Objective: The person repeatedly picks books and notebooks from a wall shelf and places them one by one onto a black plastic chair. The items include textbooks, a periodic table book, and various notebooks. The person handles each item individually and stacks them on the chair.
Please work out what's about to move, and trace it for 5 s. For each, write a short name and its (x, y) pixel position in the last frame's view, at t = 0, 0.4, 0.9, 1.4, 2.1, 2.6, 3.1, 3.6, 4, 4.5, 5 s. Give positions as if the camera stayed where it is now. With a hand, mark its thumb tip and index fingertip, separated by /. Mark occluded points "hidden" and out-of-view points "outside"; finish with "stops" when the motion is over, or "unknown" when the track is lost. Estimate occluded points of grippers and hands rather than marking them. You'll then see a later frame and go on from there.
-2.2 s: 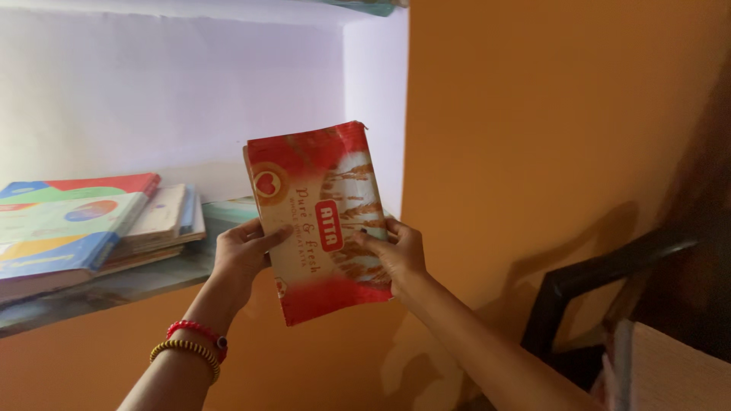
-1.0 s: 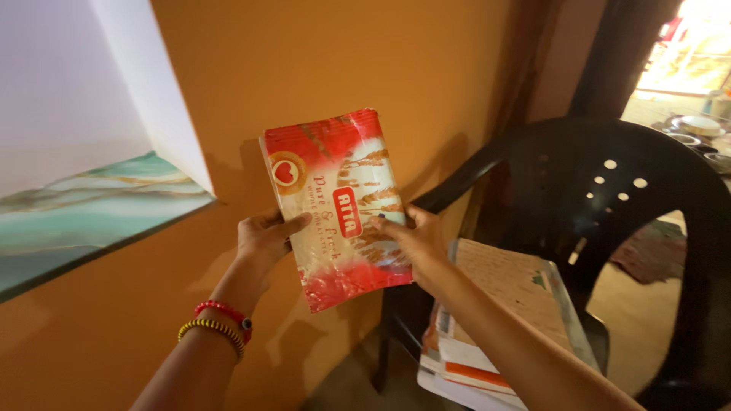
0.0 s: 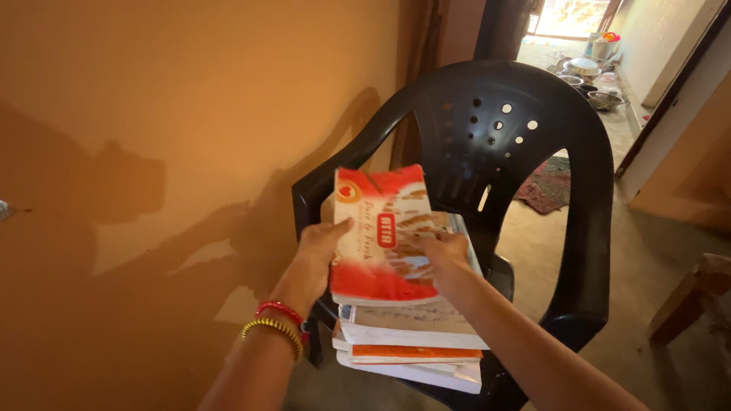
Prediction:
book with red and cream ATTA wrapper cover: (385, 236) (402, 246) (391, 242) stops
left hand: (350, 222)/(348, 235) (353, 243)/(349, 250) (274, 215)/(239, 186) (126, 240)/(77, 209) outside outside unknown
right hand: (411, 237)/(417, 237) (422, 255)/(442, 238) (383, 211)/(407, 192) (269, 206)/(303, 184) (54, 243)/(114, 200) outside outside outside unknown

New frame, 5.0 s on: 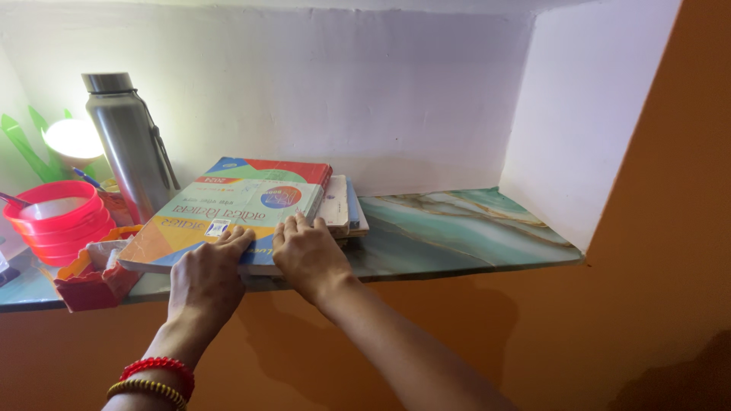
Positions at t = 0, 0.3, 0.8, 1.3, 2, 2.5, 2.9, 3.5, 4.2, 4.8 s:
thick multicolored textbook: (236, 213) (241, 217) (315, 240) (395, 248) (557, 237) (691, 360) outside outside outside outside
left hand: (231, 262)/(250, 230) (218, 264)/(244, 235) (237, 287)/(255, 253) (319, 259)/(326, 230) (454, 190)/(436, 160) (583, 253)/(567, 239) (707, 313)/(684, 294) outside outside outside
right hand: (290, 250)/(284, 225) (297, 258)/(296, 229) (401, 292)/(381, 249) (497, 310)/(466, 270) (684, 189)/(655, 180) outside outside outside outside outside

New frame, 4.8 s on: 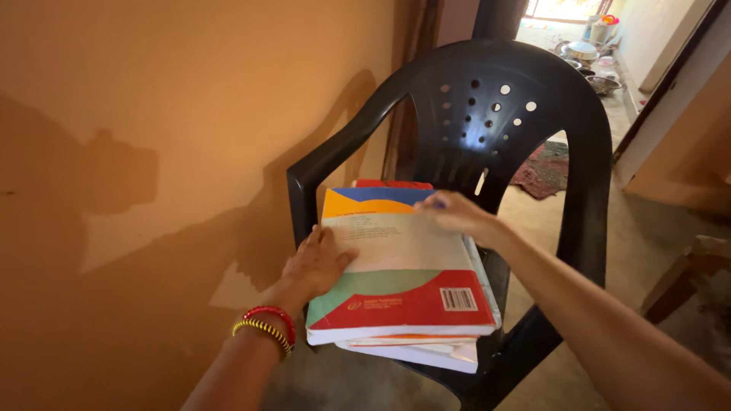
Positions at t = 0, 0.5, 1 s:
left hand: (354, 251)/(327, 229) (345, 250)/(324, 225) (238, 300)/(216, 269)
right hand: (416, 208)/(423, 210) (405, 221)/(423, 204) (403, 253)/(401, 244)

